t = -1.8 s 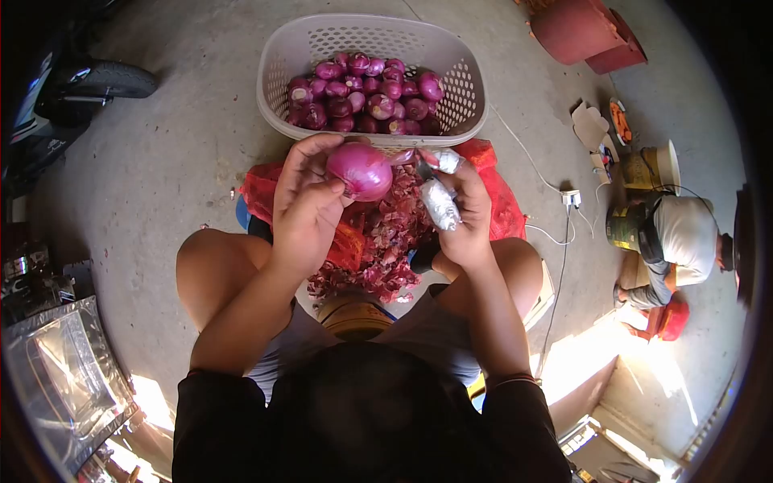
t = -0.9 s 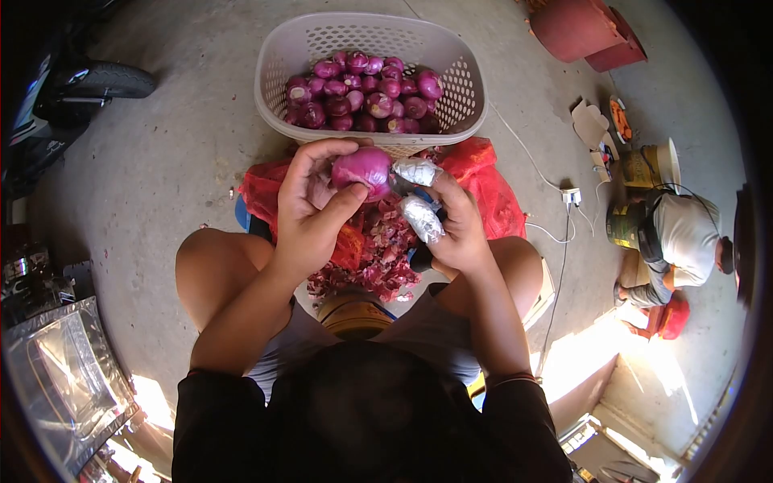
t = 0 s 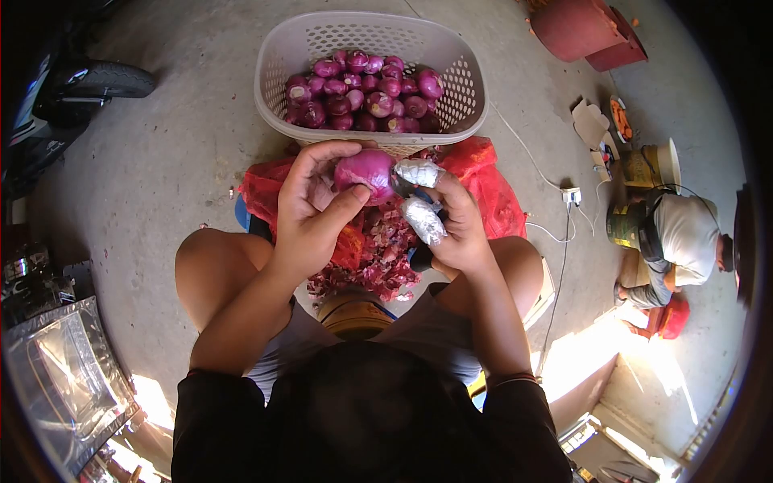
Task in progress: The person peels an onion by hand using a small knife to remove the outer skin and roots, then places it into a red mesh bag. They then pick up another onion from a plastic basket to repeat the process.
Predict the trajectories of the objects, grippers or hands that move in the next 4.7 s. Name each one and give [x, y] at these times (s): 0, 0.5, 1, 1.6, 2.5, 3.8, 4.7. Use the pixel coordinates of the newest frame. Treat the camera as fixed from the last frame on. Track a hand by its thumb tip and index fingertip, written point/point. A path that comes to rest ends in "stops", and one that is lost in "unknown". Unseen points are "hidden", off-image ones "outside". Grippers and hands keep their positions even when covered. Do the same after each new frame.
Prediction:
peeled purple onion: [365, 176] [364, 176] [361, 177] [337, 151] [362, 166] stops
small dark-handled knife: [409, 191] [410, 191] [420, 185] [405, 210] [397, 200] stops
left hand: [364, 191]/[356, 144] [362, 191]/[354, 145] [345, 194]/[344, 144] [318, 154]/[322, 118] [357, 175]/[344, 132] [358, 174]/[335, 139] [347, 174]/[333, 141]
right hand: [403, 215]/[414, 170] [404, 219]/[415, 176] [415, 205]/[421, 166] [407, 228]/[405, 182] [404, 221]/[410, 167] [400, 222]/[402, 179] [391, 218]/[401, 172]

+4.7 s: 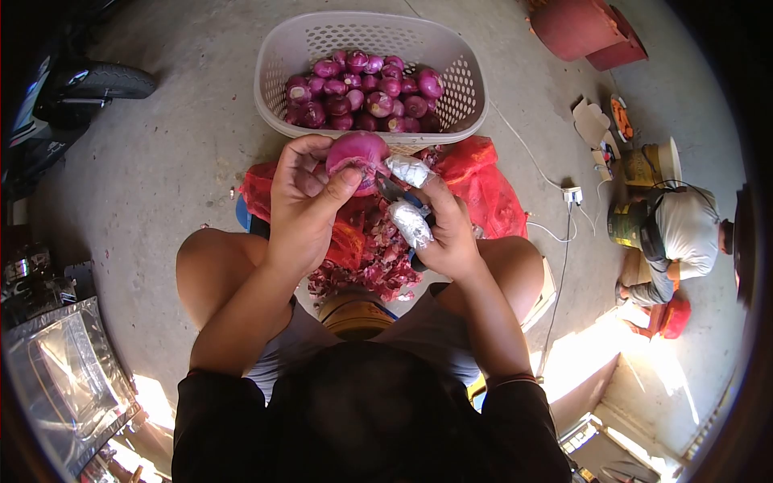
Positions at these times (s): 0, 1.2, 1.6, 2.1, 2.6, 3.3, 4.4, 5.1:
small dark-handled knife: [397, 194] [404, 188] [426, 170] [402, 196] [402, 192] [399, 196] [401, 182] [400, 187]
left hand: [346, 173]/[332, 140] [359, 182]/[336, 141] [327, 171]/[331, 136] [336, 168]/[328, 126] [370, 188]/[338, 137] [367, 188]/[332, 143] [376, 200]/[323, 158] [378, 203]/[349, 146]
right hand: [391, 217]/[401, 171] [399, 204]/[417, 151] [420, 189]/[423, 153] [397, 221]/[414, 165] [397, 216]/[403, 174] [394, 218]/[411, 160] [395, 203]/[407, 162] [394, 212]/[406, 170]

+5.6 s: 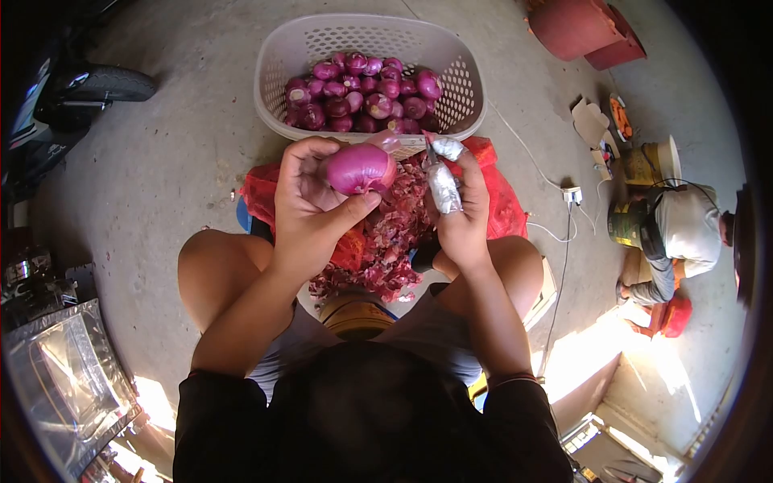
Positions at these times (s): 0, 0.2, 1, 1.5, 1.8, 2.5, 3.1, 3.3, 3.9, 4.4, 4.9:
peeled purple onion: [360, 169] [357, 170] [369, 180] [370, 184] [373, 185] [374, 189] [355, 163] [365, 172] [365, 175] stops
small dark-handled knife: [432, 161] [416, 187] [427, 184] [411, 200] [412, 189] [412, 194] [428, 197] [412, 201] [411, 192] [409, 198] [426, 181]
left hand: [374, 198]/[339, 139] [372, 200]/[347, 146] [370, 203]/[368, 183] [371, 208]/[390, 204] [373, 212]/[391, 207] [375, 215]/[395, 207] [367, 185]/[334, 134] [375, 193]/[349, 150] stops
right hand: [426, 182]/[434, 149] [411, 202]/[429, 153] [422, 204]/[431, 158] [412, 222]/[414, 172] [414, 210]/[413, 170] [415, 213]/[413, 171] [421, 220]/[430, 169] [400, 220]/[411, 180] [406, 214]/[410, 176] [402, 220]/[410, 175] [417, 200]/[429, 164]

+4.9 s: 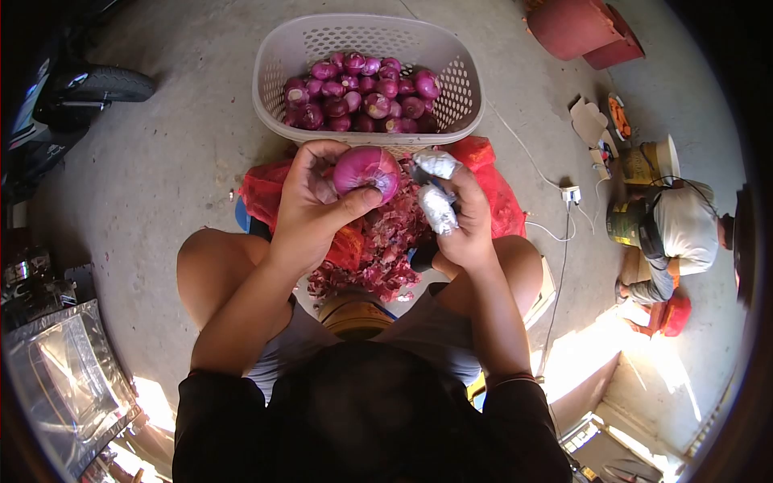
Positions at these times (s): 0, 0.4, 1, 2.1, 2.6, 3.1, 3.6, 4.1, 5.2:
peeled purple onion: [367, 175] [364, 176] [367, 178] [360, 177] [352, 178] [359, 180] [356, 182] [356, 175] [348, 175]
small dark-handled knife: [424, 179] [405, 196] [413, 189] [405, 188] [392, 206] [398, 205] [397, 195] [398, 201] [401, 205]
left hand: [374, 193]/[347, 152] [376, 195]/[349, 152] [376, 197]/[349, 152] [379, 197]/[357, 146] [361, 177]/[348, 147] [353, 190]/[357, 150] [355, 195]/[354, 154] [362, 182]/[348, 150] [315, 171]/[337, 140]
right hand: [414, 199]/[427, 162] [398, 219]/[406, 174] [407, 213]/[412, 177] [398, 210]/[406, 168] [391, 233]/[399, 176] [395, 227]/[404, 177] [389, 218]/[399, 175] [394, 222]/[405, 171] [395, 224]/[407, 171]

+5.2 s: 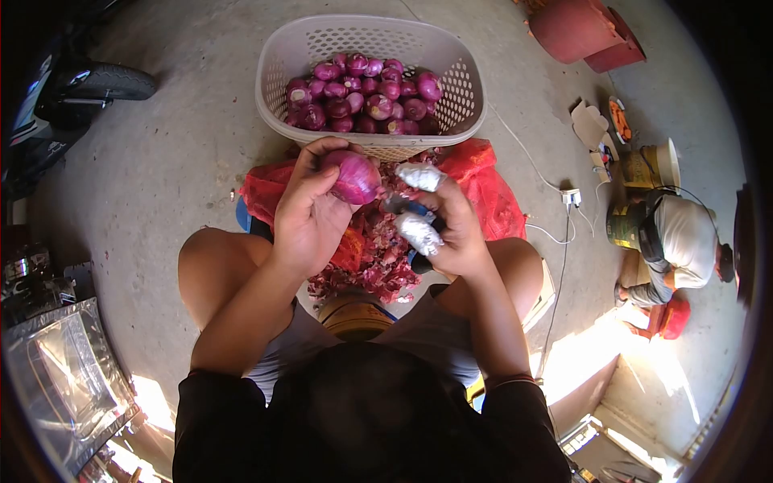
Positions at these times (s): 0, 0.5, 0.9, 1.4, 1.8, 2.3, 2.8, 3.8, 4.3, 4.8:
peeled purple onion: [351, 176] [354, 178] [356, 179] [343, 175] [358, 220] [354, 214] [350, 183] [348, 72] stops
small dark-handled knife: [405, 206] [401, 202] [411, 186] [411, 198] [410, 217] [416, 219] [415, 226] [419, 212] [416, 213] [411, 219]
left hand: [319, 171]/[342, 141] [331, 171]/[348, 143] [327, 174]/[347, 143] [323, 169]/[340, 139] [376, 245]/[400, 199] [364, 238]/[368, 208] [355, 152]/[354, 154] [364, 199]/[364, 190] [337, 213]/[332, 209] [316, 225]/[311, 221]
right hand: [398, 225]/[411, 173] [391, 227]/[397, 186] [403, 208]/[409, 170] [406, 222]/[420, 172] [422, 236]/[421, 184] [423, 237]/[431, 191] [420, 243]/[427, 203] [423, 230]/[425, 204] [419, 228]/[426, 202] [414, 235]/[419, 204]

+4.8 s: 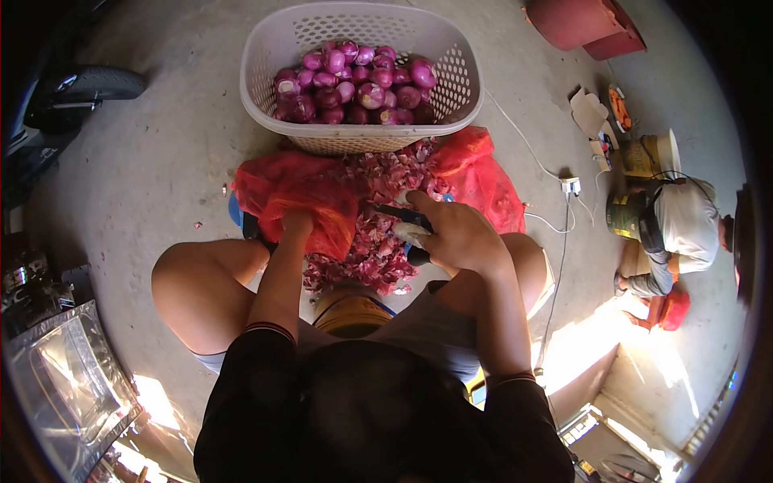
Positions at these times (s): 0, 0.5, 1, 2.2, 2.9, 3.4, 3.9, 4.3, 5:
small dark-handled knife: [403, 215] [401, 218] [398, 218] [409, 219] [404, 206] [389, 193] [390, 204] [394, 200] [401, 183]
unpeeled dark red onion: hidden hidden hidden [333, 223] [361, 197] [370, 194] [365, 202] [367, 214] [373, 195]
left hand: [309, 219]/[304, 214] [318, 230]/[308, 218] [319, 233]/[309, 221] [351, 214]/[350, 218] [355, 186]/[375, 177] [359, 174]/[372, 164] [349, 174]/[371, 176] [347, 179]/[392, 193] [361, 208]/[374, 162]
right hand: [406, 233]/[412, 199] [402, 235]/[409, 201] [411, 238]/[406, 200] [414, 237]/[418, 201] [412, 225]/[416, 175] [397, 214]/[393, 167] [394, 227]/[392, 180] [393, 225]/[386, 181] [402, 206]/[395, 172]

